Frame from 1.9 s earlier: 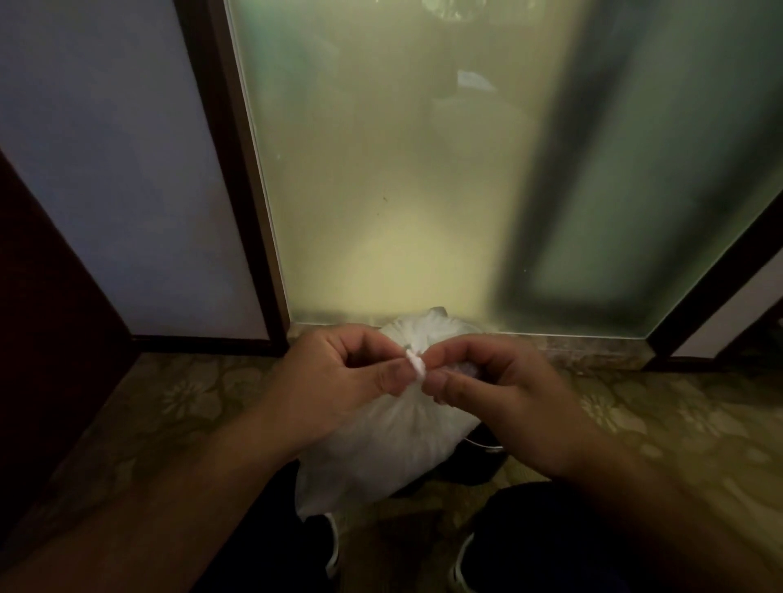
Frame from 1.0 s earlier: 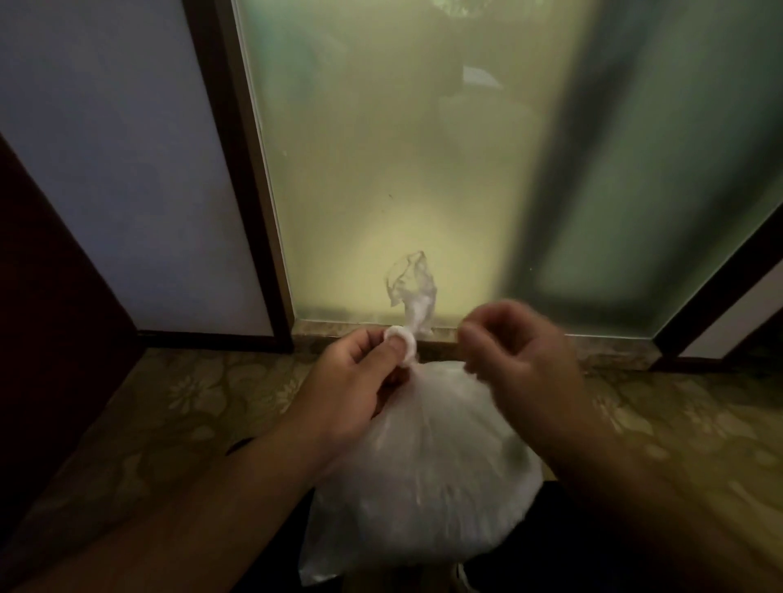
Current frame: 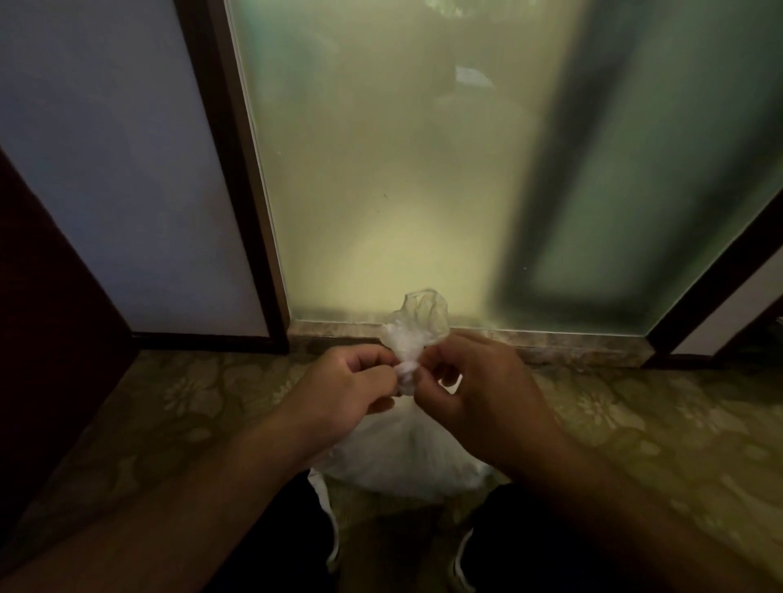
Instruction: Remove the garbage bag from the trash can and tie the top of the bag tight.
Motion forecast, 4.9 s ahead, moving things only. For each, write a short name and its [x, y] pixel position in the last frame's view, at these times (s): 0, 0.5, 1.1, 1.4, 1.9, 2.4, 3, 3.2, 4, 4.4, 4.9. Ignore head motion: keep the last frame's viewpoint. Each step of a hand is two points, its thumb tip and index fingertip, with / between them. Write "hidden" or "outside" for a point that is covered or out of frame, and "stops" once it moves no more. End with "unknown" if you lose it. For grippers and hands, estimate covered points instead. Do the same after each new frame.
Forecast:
white plastic garbage bag: [401, 438] [408, 446] [381, 439] [370, 447] [372, 444] [378, 448] [343, 450] [351, 445] [374, 459] [384, 487] [327, 495]
left hand: [404, 372]/[417, 384] [408, 374]/[425, 361] [405, 356]/[409, 361] [402, 353]/[403, 363] [406, 364]/[399, 371] [429, 393]/[412, 330] [386, 370]/[379, 368] [402, 360]/[390, 356] [415, 364]/[413, 380] [451, 382]/[430, 399] [378, 383]/[363, 376]
right hand: [407, 366]/[420, 378] [422, 351]/[425, 347] [414, 368]/[422, 377] [406, 379]/[412, 385] [406, 378]/[410, 376] [412, 363]/[412, 377] [428, 381]/[434, 397] [433, 355]/[438, 375] [467, 368]/[459, 375] [445, 377]/[445, 383] [391, 371]/[405, 387]

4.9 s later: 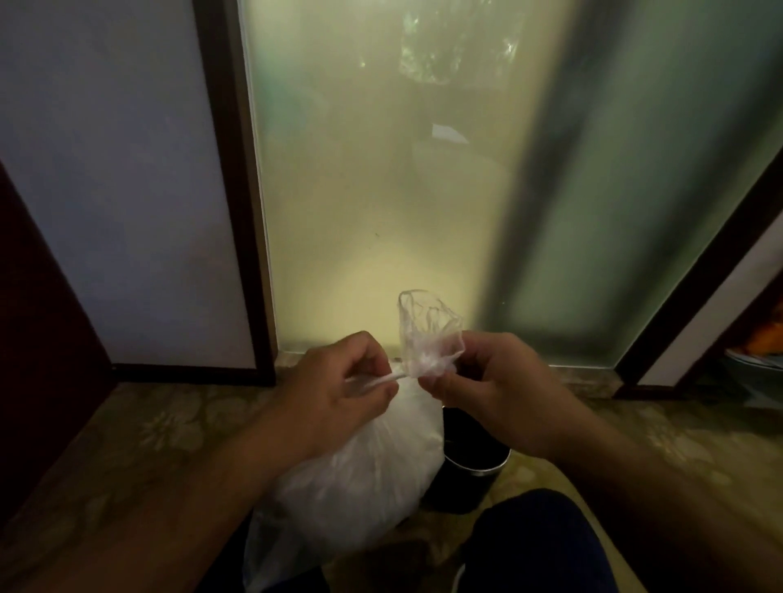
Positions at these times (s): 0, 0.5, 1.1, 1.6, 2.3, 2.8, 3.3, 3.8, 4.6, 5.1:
white plastic garbage bag: [361, 477] [383, 439] [415, 363] [459, 221] [693, 47] outside outside outside outside outside
left hand: [398, 384]/[387, 377] [412, 386]/[405, 392] [412, 357]/[409, 366] [442, 261]/[437, 251] [691, 61]/[652, 85] [758, 73]/[755, 86] outside outside outside outside
right hand: [417, 367]/[425, 383] [439, 390]/[415, 371] [437, 357]/[433, 361] [465, 221]/[473, 208] [702, 22]/[694, 29] outside outside outside outside outside

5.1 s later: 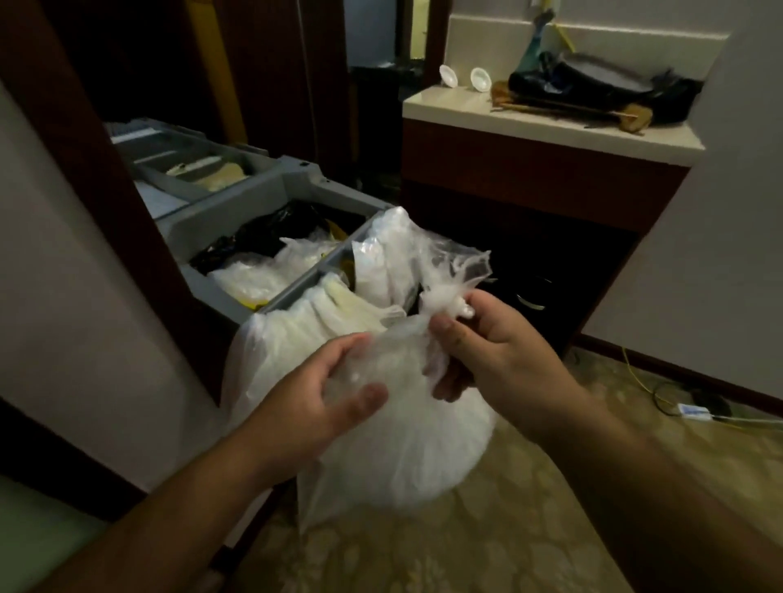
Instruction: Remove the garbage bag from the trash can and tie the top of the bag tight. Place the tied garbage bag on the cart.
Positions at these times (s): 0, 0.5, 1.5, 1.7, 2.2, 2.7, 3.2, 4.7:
white plastic garbage bag: [404, 428] [422, 219] [295, 182] [285, 189] [296, 228] [297, 245] [300, 224] hidden
left hand: [391, 388]/[381, 333] [407, 226]/[393, 217] [274, 208]/[261, 205] [269, 219]/[260, 212] [280, 248]/[272, 248] [293, 257]/[295, 282] [318, 221]/[323, 232] [778, 394]/[755, 406]
right hand: [434, 313]/[427, 322] [446, 167]/[443, 172] [305, 163]/[300, 155] [295, 174]/[289, 171] [299, 216]/[312, 218] [313, 249]/[326, 250] [360, 223]/[355, 222] outside

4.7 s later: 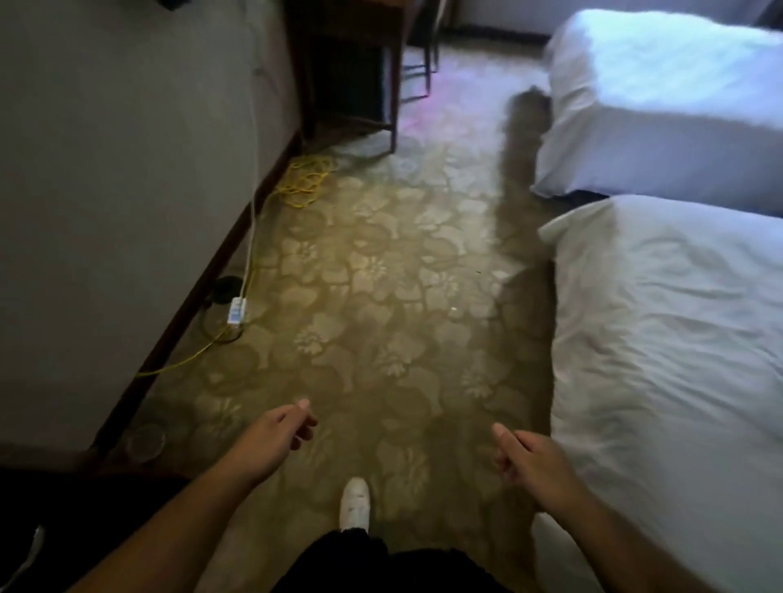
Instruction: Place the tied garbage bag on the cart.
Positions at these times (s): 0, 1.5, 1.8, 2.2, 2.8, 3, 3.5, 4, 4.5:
left hand: [304, 401]/[317, 427] [396, 173]/[399, 184] [429, 134]/[430, 146] [478, 107]/[476, 117] [528, 74]/[526, 82] [555, 61]/[551, 69] [639, 61]/[632, 69] [709, 69]/[701, 76] outside
right hand: [493, 425]/[494, 461] [522, 194]/[515, 208] [537, 173]/[529, 185] [575, 152]/[568, 160] [625, 97]/[617, 105] [645, 94]/[635, 101] [680, 113]/[669, 116] [765, 109]/[752, 113] outside

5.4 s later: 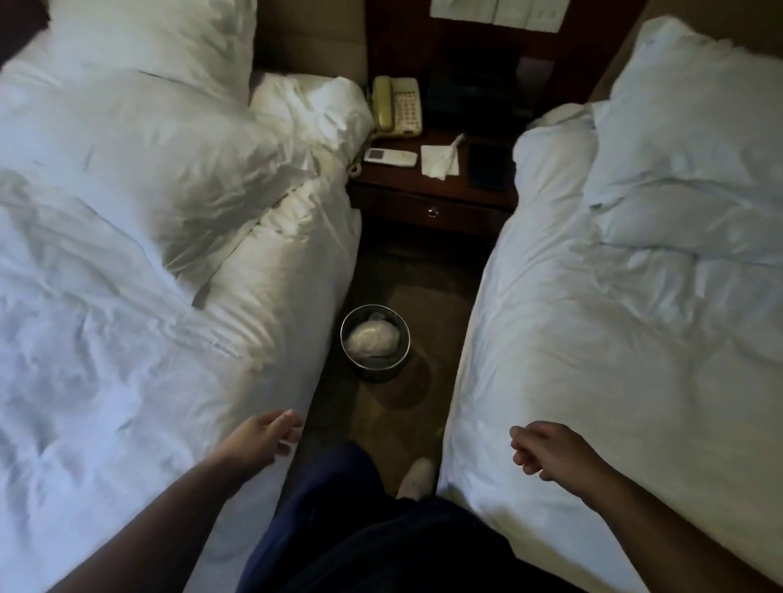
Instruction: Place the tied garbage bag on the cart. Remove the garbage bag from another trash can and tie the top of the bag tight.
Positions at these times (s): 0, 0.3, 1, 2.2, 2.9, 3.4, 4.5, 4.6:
left hand: [290, 413]/[303, 429] [287, 364]/[298, 380] [267, 293]/[282, 302] [385, 372]/[394, 364] [410, 376]/[409, 373] [379, 365]/[379, 366] [370, 365]/[364, 373] [370, 367]/[369, 372]
right hand: [514, 433]/[518, 456] [474, 343]/[478, 360] [409, 213]/[415, 224] [415, 275]/[421, 282] [428, 294]/[427, 295] [396, 297]/[397, 295] [392, 316]/[389, 312] [395, 316]/[392, 314]

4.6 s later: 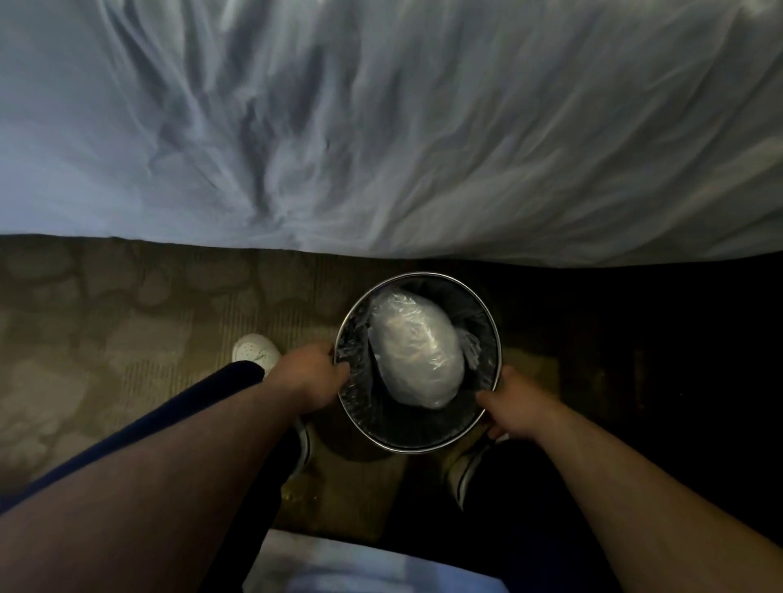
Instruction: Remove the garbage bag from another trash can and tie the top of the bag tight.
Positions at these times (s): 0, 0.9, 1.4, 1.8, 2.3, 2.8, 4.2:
black trash can sleeve with metal rim: [418, 363] [419, 365] [481, 434] [761, 447] [675, 346] [188, 308] [234, 318]
left hand: [348, 361]/[341, 359] [336, 366]/[336, 366] [310, 464]/[316, 404] [360, 556]/[359, 407] [285, 497]/[308, 411] [182, 486]/[195, 440] [351, 364]/[347, 373]
right hand: [485, 398]/[489, 396] [500, 396]/[483, 381] [675, 534]/[652, 530] outside [707, 547]/[695, 513] [463, 379]/[464, 346] [482, 391]/[489, 407]

